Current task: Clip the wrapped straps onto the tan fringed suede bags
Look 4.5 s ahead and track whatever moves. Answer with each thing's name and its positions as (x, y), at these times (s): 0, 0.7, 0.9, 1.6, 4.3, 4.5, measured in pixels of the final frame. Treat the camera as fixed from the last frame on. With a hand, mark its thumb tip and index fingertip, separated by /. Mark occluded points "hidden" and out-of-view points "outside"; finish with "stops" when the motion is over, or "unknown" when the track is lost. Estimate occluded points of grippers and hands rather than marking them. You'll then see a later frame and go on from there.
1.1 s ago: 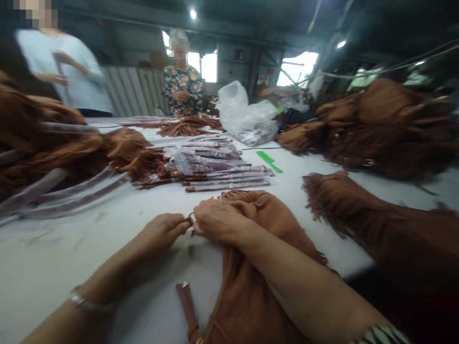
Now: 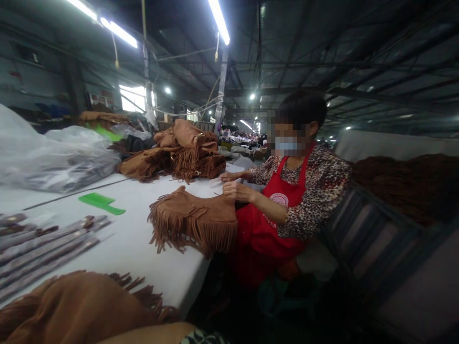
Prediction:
tan fringed suede bag: hidden (146, 312) (141, 322) (142, 325) hidden hidden
tan fringed suede bag: (195, 220) (195, 220) (195, 220) (195, 220) outside outside

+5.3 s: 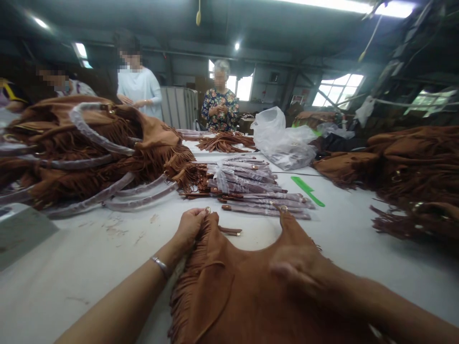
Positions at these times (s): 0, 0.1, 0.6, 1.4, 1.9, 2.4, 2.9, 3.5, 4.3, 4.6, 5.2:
tan fringed suede bag: (255, 291) (262, 286) (256, 280) (256, 280) (256, 280) (276, 291) (303, 280) (320, 291) (322, 302) (325, 305) (323, 306)
plastic-wrapped brown strap: hidden hidden (256, 194) (179, 208) (188, 242) (95, 181) (131, 231) (133, 240) (178, 274) (177, 278) (182, 276)
left hand: (212, 208)/(210, 212) (210, 211)/(207, 217) (196, 199)/(197, 203) (168, 188)/(179, 193) (176, 196)/(179, 209) (101, 180)/(109, 182) (199, 213)/(193, 225) (198, 214)/(193, 225) (220, 227)/(216, 229) (224, 234)/(215, 237) (226, 241)/(222, 243)
right hand: (270, 265)/(277, 281) (253, 219)/(254, 222) (235, 190)/(236, 191) (184, 222)/(184, 224) (173, 173)/(185, 189) outside/(188, 300) outside/(285, 317) (207, 250)/(215, 246) (224, 254)/(229, 247) (222, 256)/(228, 251) (223, 254)/(222, 249)

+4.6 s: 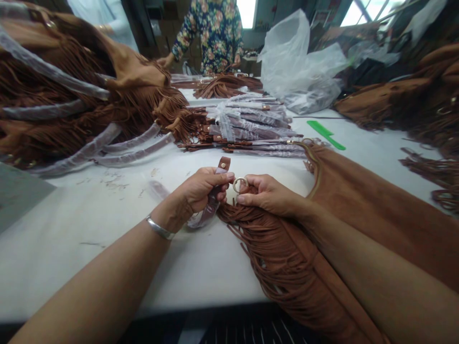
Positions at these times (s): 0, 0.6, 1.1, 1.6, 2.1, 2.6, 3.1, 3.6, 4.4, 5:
tan fringed suede bag: (341, 239) (337, 239) (336, 237) (336, 237) (337, 240) (342, 245) (353, 233) (353, 243) (354, 244) (358, 244)
plastic-wrapped brown strap: (190, 223) (195, 220) (186, 222) (170, 221) (175, 213) (159, 217) (157, 217) (153, 221) (155, 224) (134, 222)
left hand: (237, 178)/(228, 182) (241, 185)/(236, 188) (246, 183)/(235, 192) (241, 194)/(232, 199) (247, 182)/(240, 190) (242, 192)/(235, 200) (249, 196)/(237, 203) (249, 189)/(236, 202) (229, 204)/(227, 208) (231, 206)/(231, 206)
right hand: (237, 200)/(243, 195) (238, 198)/(236, 194) (237, 207)/(244, 197) (244, 216)/(241, 208) (250, 211)/(245, 206) (246, 210)/(251, 195) (248, 214)/(249, 198) (242, 204)/(251, 201) (242, 202)/(255, 198) (243, 203)/(250, 200)

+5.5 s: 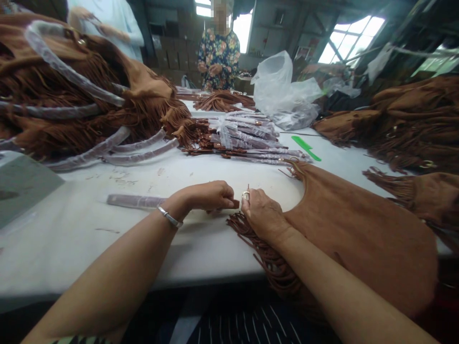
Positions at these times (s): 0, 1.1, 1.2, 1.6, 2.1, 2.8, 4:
tan fringed suede bag: (334, 239) (336, 230) (335, 229) (336, 228) (332, 229) (331, 228) (332, 221)
plastic-wrapped brown strap: (164, 204) (183, 200) (185, 200) (187, 200) (174, 199) (178, 198) (195, 206)
left hand: (234, 207)/(225, 211) (237, 203)/(231, 207) (235, 202)/(230, 207) (237, 201)/(232, 206) (236, 203)/(234, 207) (237, 203)/(237, 204) (239, 199)/(234, 201)
right hand: (245, 198)/(249, 197) (247, 201)/(247, 199) (247, 201)/(247, 199) (249, 199)/(249, 199) (242, 204)/(244, 198) (243, 208)/(243, 204) (240, 208)/(248, 202)

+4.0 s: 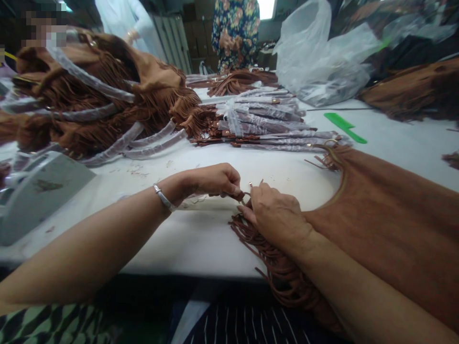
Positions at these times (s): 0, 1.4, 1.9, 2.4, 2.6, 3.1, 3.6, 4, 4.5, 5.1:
tan fringed suede bag: (362, 239) (341, 218) stops
plastic-wrapped brown strap: (190, 201) (213, 167) (199, 168) (181, 169) (192, 173) (189, 168) (187, 174) (187, 176) (189, 185) (177, 204)
left hand: (240, 194)/(235, 196) (224, 151)/(219, 163) unknown

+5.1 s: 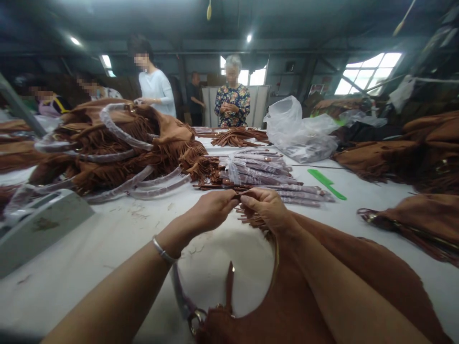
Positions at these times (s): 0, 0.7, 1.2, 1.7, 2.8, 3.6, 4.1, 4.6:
tan fringed suede bag: (323, 291) (317, 290) (319, 296) (320, 301) (326, 306) (334, 300) (331, 297) (329, 293)
plastic-wrapped brown strap: (176, 258) (198, 262) (200, 269) (201, 272) (205, 274) (196, 267) (193, 266) (192, 269)
left hand: (239, 203)/(236, 208) (242, 201)/(238, 207) (251, 210)/(247, 213) (252, 210)/(247, 215) (254, 211)/(249, 216) (247, 210)/(238, 214) stops
right hand: (245, 192)/(243, 199) (257, 199)/(260, 211) (253, 202)/(258, 212) (252, 218)/(255, 215) (252, 219)/(254, 213) (248, 224)/(243, 209) (245, 225)/(243, 214) (243, 225)/(243, 214)

